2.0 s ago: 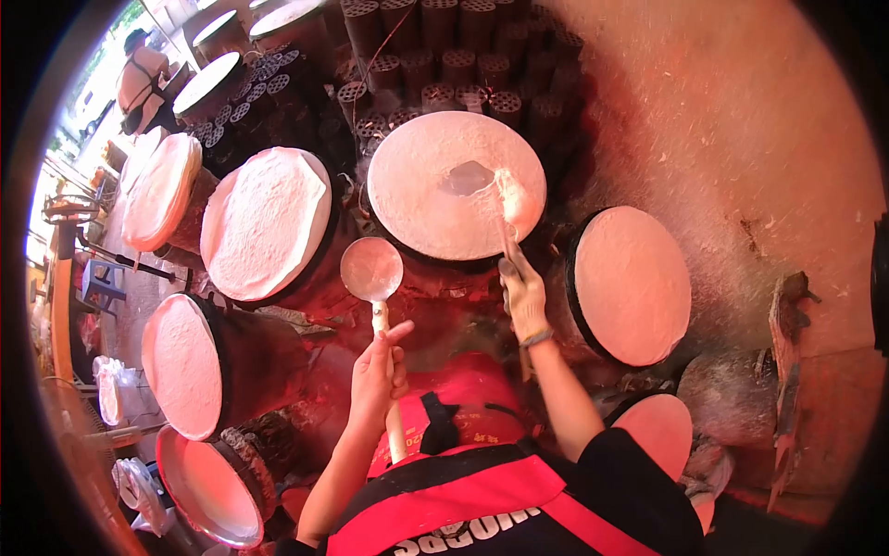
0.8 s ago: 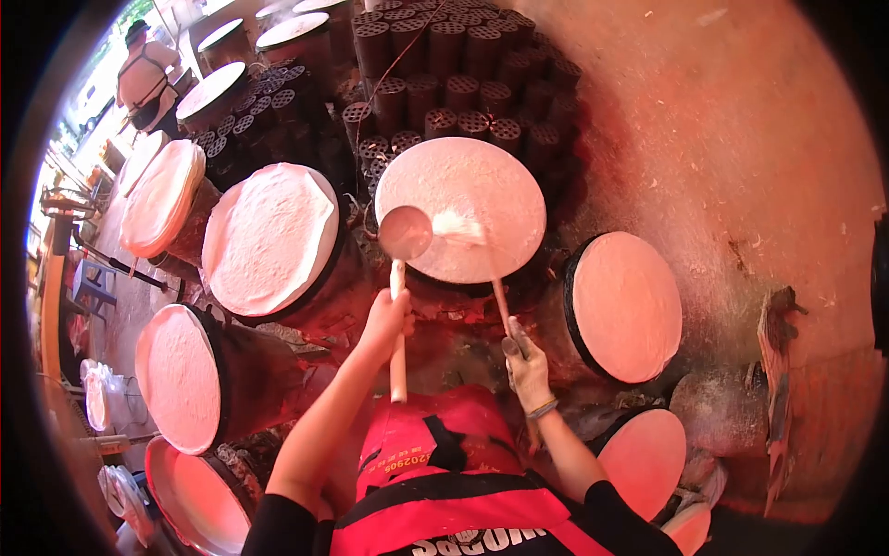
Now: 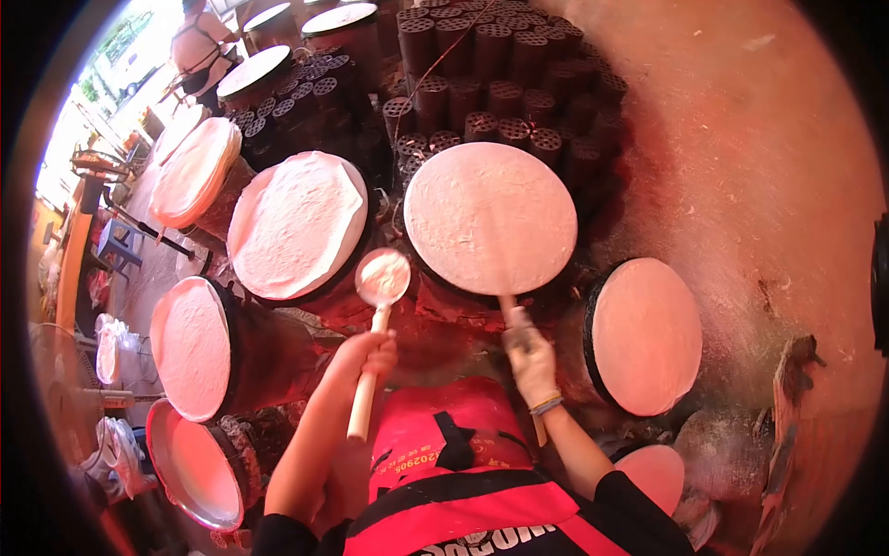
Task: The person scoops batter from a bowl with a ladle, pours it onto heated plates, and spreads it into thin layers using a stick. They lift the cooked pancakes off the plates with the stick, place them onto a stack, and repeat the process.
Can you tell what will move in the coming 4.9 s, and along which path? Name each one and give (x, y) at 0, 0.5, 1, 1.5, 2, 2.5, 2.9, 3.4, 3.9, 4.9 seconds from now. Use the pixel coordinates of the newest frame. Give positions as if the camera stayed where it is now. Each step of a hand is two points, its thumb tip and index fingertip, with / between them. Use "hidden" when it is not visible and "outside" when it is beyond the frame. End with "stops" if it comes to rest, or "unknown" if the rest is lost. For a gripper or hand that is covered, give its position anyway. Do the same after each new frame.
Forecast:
metal ladle with pale wooden handle: (379, 322) (249, 413) (141, 406) (189, 459) (262, 488) (249, 459) (195, 412) (140, 369) (131, 399) (209, 505)
long flat wooden spreading stick: (511, 314) (293, 266) (221, 240) (241, 351) (265, 388) (333, 202) (349, 142) (197, 88) (159, 210) (152, 413)
thin round cooked pancake: (296, 225) (296, 225) (296, 225) (296, 225) (296, 225) (296, 225) (296, 225) (221, 173) (177, 139) (191, 175)
left hand: (384, 331)/(392, 331) (253, 428)/(268, 422) (143, 422)/(151, 414) (192, 469)/(199, 460) (265, 496)/(272, 486) (254, 472)/(259, 460) (196, 428)/(204, 416) (140, 378)/(148, 371) (134, 415)/(136, 401) (207, 502)/(210, 501)
right hand: (508, 336)/(515, 316) (336, 299)/(338, 283) (243, 256)/(248, 246) (270, 365)/(257, 351) (300, 387)/(284, 381) (334, 234)/(334, 241) (354, 165)/(367, 166) (211, 99)/(221, 91) (166, 178)/(166, 177) (147, 414)/(155, 411)

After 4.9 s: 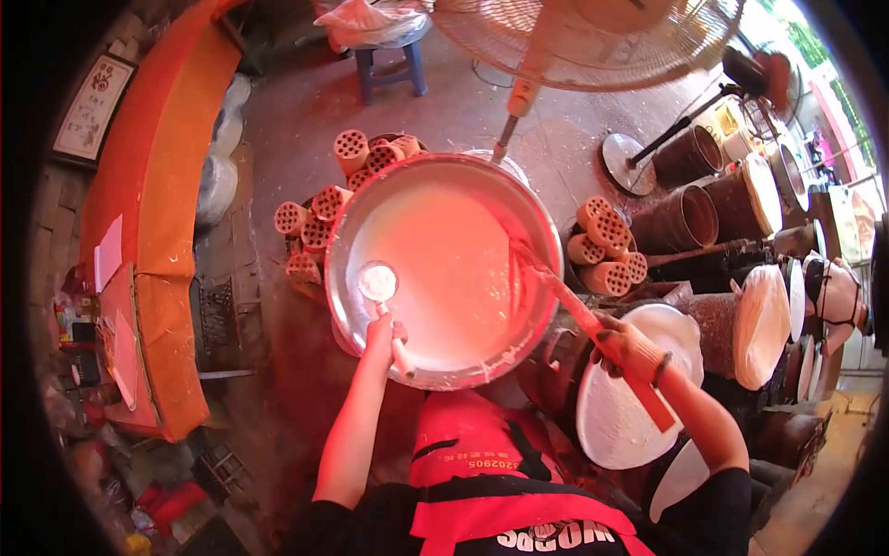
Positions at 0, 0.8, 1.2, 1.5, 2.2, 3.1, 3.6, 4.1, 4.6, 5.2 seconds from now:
metal ladle with pale wooden handle: (385, 311) (452, 301) (472, 233) (430, 233) (459, 246) (354, 425) (329, 366) (399, 383) (494, 462) (686, 555)
long flat wooden spreading stick: (594, 329) (512, 353) (544, 357) (487, 287) (512, 334) (486, 386) (418, 412) (514, 438) (561, 465) outside
left hand: (390, 311)/(393, 314) (451, 335)/(444, 319) (468, 246)/(462, 240) (432, 227)/(433, 232) (459, 247)/(455, 243) (373, 420)/(395, 401) (327, 359)/(332, 359) (403, 388)/(395, 388) (496, 468)/(485, 469) (686, 555)/(684, 555)
right hand: (600, 332)/(589, 319) (560, 456)/(562, 423) (549, 404)/(554, 385) (500, 323)/(506, 298) (517, 366)/(520, 351) (512, 440)/(527, 405) (439, 452)/(426, 412) (519, 488)/(534, 477) (550, 511)/(570, 513) outside

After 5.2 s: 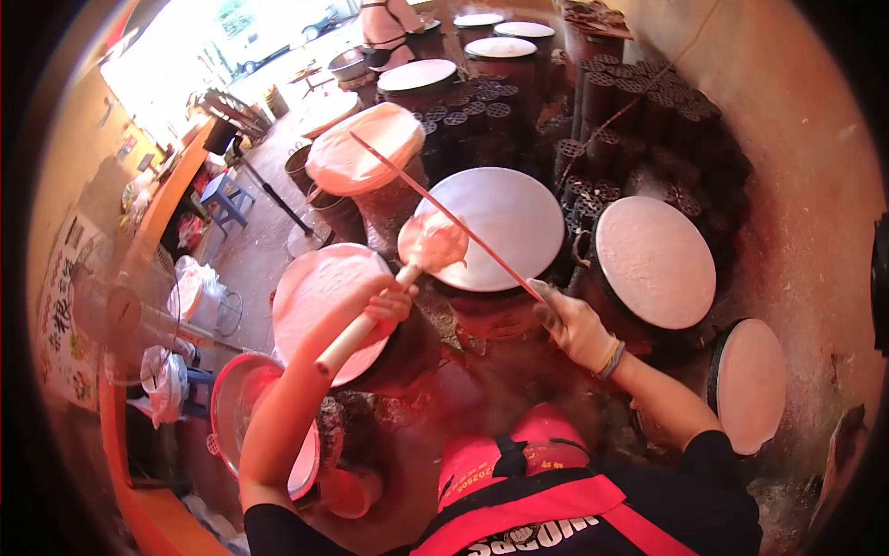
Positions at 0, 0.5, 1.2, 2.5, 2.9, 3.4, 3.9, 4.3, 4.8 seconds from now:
metal ladle with pale wooden handle: (399, 285) (529, 217) (500, 145) (398, 325) (426, 335) (457, 350) (443, 365) (454, 377) (413, 347)
long flat wooden spreading stick: (483, 246) (586, 241) (549, 248) (490, 242) (514, 233) (514, 225) (508, 226) (514, 227) (530, 273)
left hand: (398, 284)/(405, 285) (525, 233)/(522, 223) (496, 155)/(508, 162) (421, 341)/(418, 346) (448, 342)/(445, 344) (480, 350)/(474, 351) (466, 362)/(461, 366) (476, 375)/(471, 378) (433, 359)/(431, 359)
right hand: (541, 311)/(535, 279) (594, 261)/(591, 247) (544, 266)/(554, 250) (493, 246)/(494, 243) (526, 241)/(524, 234) (523, 231)/(516, 229) (530, 226)/(520, 226) (543, 229)/(531, 230) (566, 287)/(556, 288)

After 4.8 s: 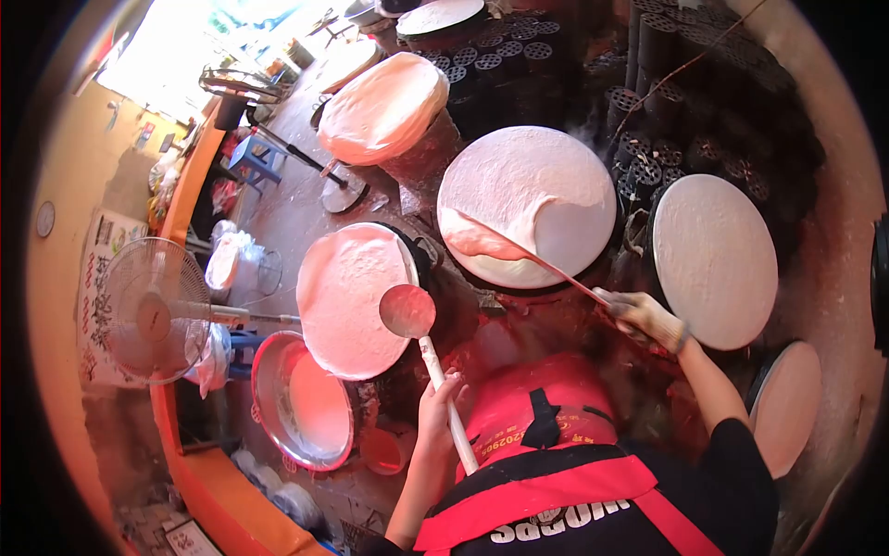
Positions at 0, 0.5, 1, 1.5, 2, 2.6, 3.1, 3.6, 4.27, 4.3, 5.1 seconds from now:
metal ladle with pale wooden handle: (432, 361) (354, 418) (351, 433) (364, 428) (402, 414) (475, 385) (499, 366) (502, 303) (510, 303) (510, 305) (409, 181)
long flat wooden spreading stick: (569, 281) (433, 255) (447, 280) (438, 299) (487, 306) (585, 289) (621, 254) (600, 292) (619, 279) (606, 282) (513, 229)
left hand: (453, 376)/(452, 373) (371, 432)/(378, 422) (366, 444)/(370, 436) (382, 446)/(386, 433) (420, 430)/(424, 423) (497, 401)/(500, 400) (511, 380)/(516, 380) (514, 314)/(512, 321) (507, 304)/(521, 310) (504, 304)/(516, 310) (422, 186)/(417, 189)
right hand: (609, 307)/(598, 298) (430, 254)/(433, 248) (444, 284)/(441, 283) (443, 305)/(445, 297) (497, 307)/(495, 298) (599, 308)/(591, 292) (606, 278)/(607, 262) (605, 311)/(601, 294) (620, 295)/(617, 277) (612, 310)/(611, 290) (524, 244)/(522, 250)

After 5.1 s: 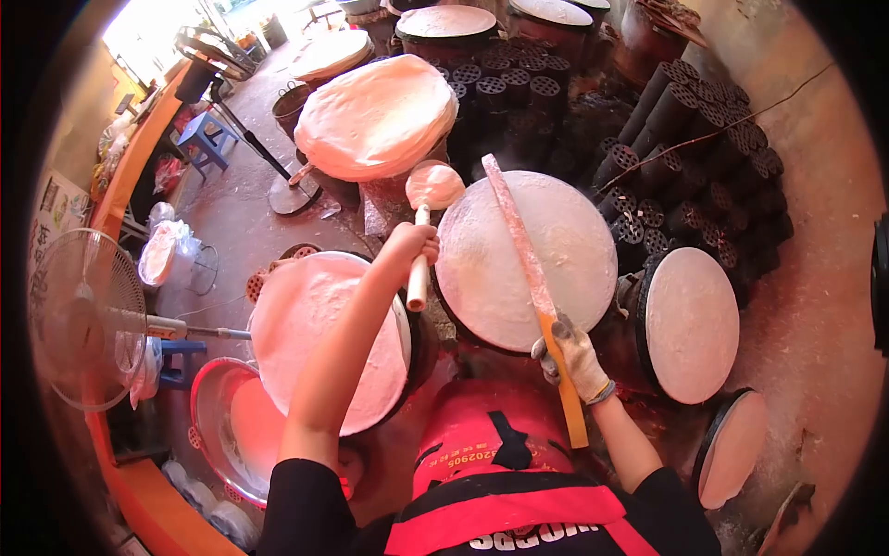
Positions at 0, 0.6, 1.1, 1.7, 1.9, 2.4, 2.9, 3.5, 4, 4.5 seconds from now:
metal ladle with pale wooden handle: (422, 222) (396, 269) (351, 491) (265, 519) (248, 500) (248, 450) (259, 442) (276, 409) (310, 326) (251, 370)
long flat wooden spreading stick: (542, 300) (549, 273) (492, 326) (312, 257) (289, 247) (202, 111) (347, 175) (421, 208) (401, 379) (382, 401)
thin round cooked pancake: (328, 342) (328, 342) (328, 342) (330, 343) (325, 343) (300, 16) (360, 111) (369, 119) stops
left hand: (437, 231)/(431, 234) (399, 276)/(406, 279) (357, 502)/(364, 494) (274, 530)/(275, 521) (255, 510)/(258, 501) (254, 464)/(258, 455) (265, 468)/(274, 448) (285, 430)/(293, 418) (304, 349)/(303, 343) (250, 384)/(250, 382)
right hand: (558, 322)/(544, 322) (552, 315)/(559, 291) (508, 362)/(508, 337) (345, 267)/(348, 259) (337, 261)/(336, 259) (279, 36)/(280, 32) (380, 153)/(372, 146) (438, 243)/(451, 249) (412, 436)/(421, 414) (369, 421)/(384, 398)

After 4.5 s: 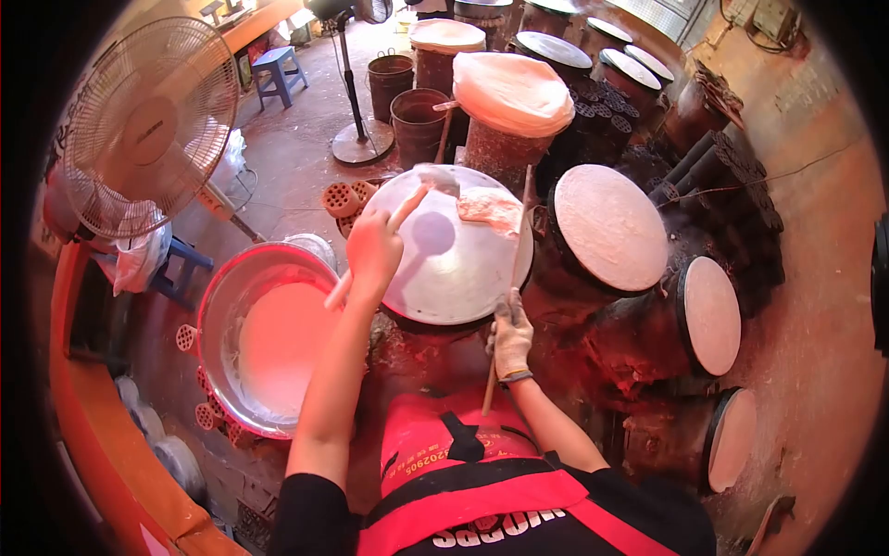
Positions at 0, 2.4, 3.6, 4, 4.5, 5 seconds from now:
metal ladle with pale wooden handle: (403, 211) hidden hidden (275, 542) (313, 478) (362, 441)
long flat wooden spreading stick: (514, 285) hidden (457, 312) (375, 303) (447, 339) (494, 327)

